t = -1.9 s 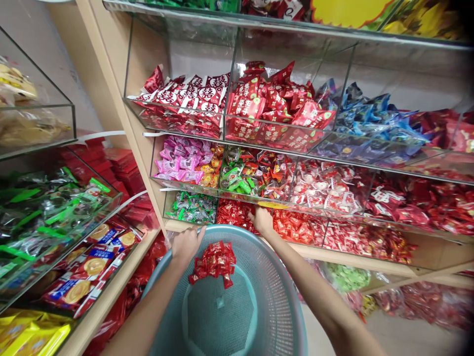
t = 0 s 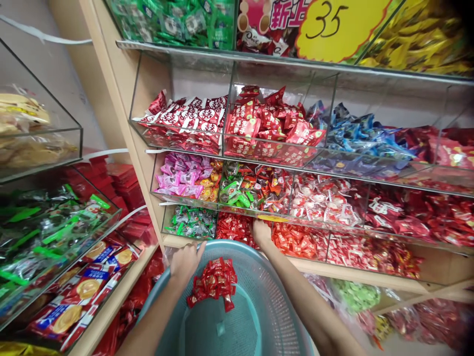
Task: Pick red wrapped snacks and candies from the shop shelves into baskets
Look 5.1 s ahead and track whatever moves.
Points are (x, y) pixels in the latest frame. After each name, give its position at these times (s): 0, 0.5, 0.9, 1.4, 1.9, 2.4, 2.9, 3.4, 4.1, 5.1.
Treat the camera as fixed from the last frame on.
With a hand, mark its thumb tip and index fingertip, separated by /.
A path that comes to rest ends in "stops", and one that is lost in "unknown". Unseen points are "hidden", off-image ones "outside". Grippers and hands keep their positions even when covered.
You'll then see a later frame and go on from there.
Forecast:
blue plastic basket: (224, 318) (219, 316) (222, 332) (224, 336) (223, 338) (222, 341) (222, 339) (225, 332) (223, 328) (225, 332)
red wrapped candy: hidden hidden (227, 247) (231, 257) (230, 260) (211, 267) hidden hidden hidden hidden
left hand: (204, 246)/(195, 248) (200, 248)/(193, 248) (204, 247)/(194, 253) (209, 268)/(206, 267) (203, 273)/(202, 273) (198, 273)/(195, 271) (198, 277)/(194, 277) (207, 247)/(198, 247) stops
right hand: (252, 225)/(254, 225) (252, 229)/(252, 225) (228, 252)/(227, 247) (231, 260)/(231, 259) (230, 262)/(228, 259) (216, 260)/(209, 263) (209, 264)/(207, 261) (245, 229)/(244, 226) (238, 222)/(237, 225) (243, 229)/(245, 231)

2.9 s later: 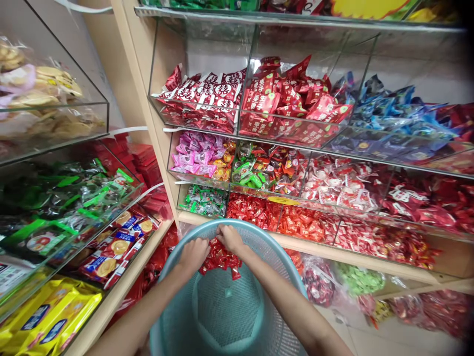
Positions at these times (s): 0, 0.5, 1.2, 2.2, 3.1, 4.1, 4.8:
red wrapped candy: hidden hidden hidden hidden hidden (246, 206) (245, 235)
left hand: (209, 246)/(206, 246) (218, 222)/(209, 222) stops
right hand: (220, 237)/(217, 234) (254, 208)/(253, 205) (247, 203)/(246, 205) (252, 209)/(253, 211) (235, 237)/(233, 240) (245, 209)/(246, 204) unknown

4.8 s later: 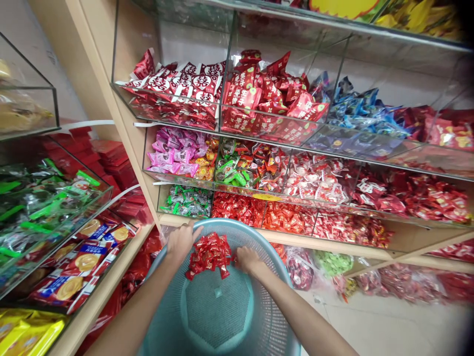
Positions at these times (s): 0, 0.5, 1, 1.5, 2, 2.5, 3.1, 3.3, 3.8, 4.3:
blue plastic basket: (220, 296) (219, 292) (219, 284) (219, 288) (219, 294) (219, 292) (214, 271) (212, 281) (207, 292) (210, 274)
red wrapped candy: (231, 235) (231, 258) (233, 258) (233, 258) hidden hidden hidden hidden hidden hidden
left hand: (200, 227)/(191, 227) (199, 227)/(190, 226) (199, 227)/(191, 225) (199, 227)/(191, 227) (200, 228)/(190, 227) (199, 228)/(190, 227) (195, 233)/(188, 231) (191, 239)/(184, 236) (189, 247)/(182, 241) (190, 236)/(183, 233)

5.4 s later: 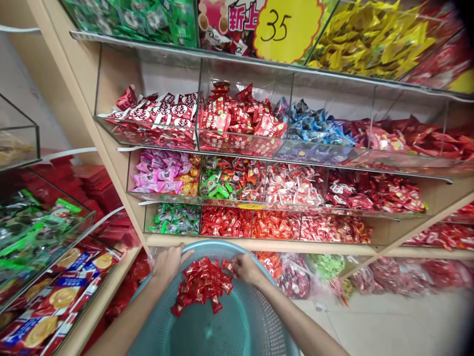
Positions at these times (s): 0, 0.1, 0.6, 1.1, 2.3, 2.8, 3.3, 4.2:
blue plastic basket: (211, 318) (210, 318) (204, 310) (205, 303) (205, 310) (204, 313) (204, 306) (204, 300)
red wrapped candy: hidden hidden hidden hidden (226, 233) (220, 257) (220, 258) hidden
left hand: (191, 252)/(182, 250) (192, 251)/(182, 249) (192, 243)/(178, 250) (199, 241)/(187, 245) stops
right hand: (235, 268)/(231, 270) (235, 268)/(229, 267) (225, 268)/(224, 263) (231, 232)/(230, 235) (224, 236)/(221, 234) (220, 260)/(219, 261) (220, 257)/(221, 255) (238, 225)/(231, 222)

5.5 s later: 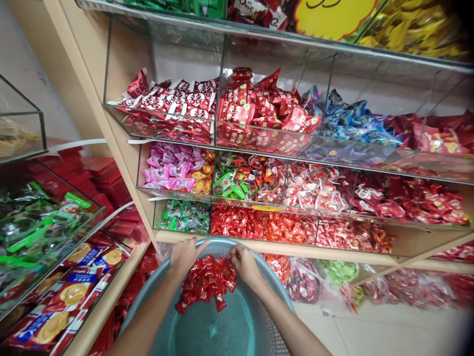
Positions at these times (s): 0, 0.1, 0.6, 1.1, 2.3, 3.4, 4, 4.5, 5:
right hand: (236, 259)/(233, 256) (237, 259)/(233, 259) (233, 261)/(231, 258) (232, 261)/(231, 260) (248, 224)/(248, 217) (222, 274)/(216, 265) (222, 272)/(214, 266) (227, 230)/(230, 230) (225, 231)/(230, 228)

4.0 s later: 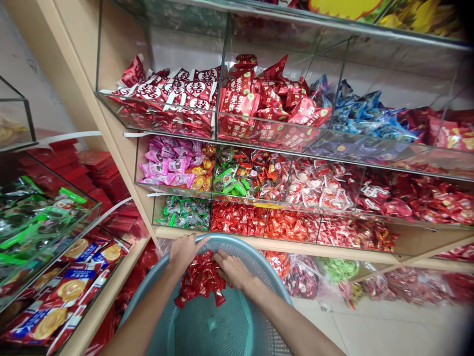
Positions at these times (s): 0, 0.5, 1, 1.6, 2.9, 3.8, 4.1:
right hand: (221, 269)/(214, 263) (226, 227)/(230, 227) (224, 228)/(230, 225) (222, 270)/(220, 261) (250, 225)/(251, 223) (225, 237)/(227, 241) (219, 246)/(221, 251)

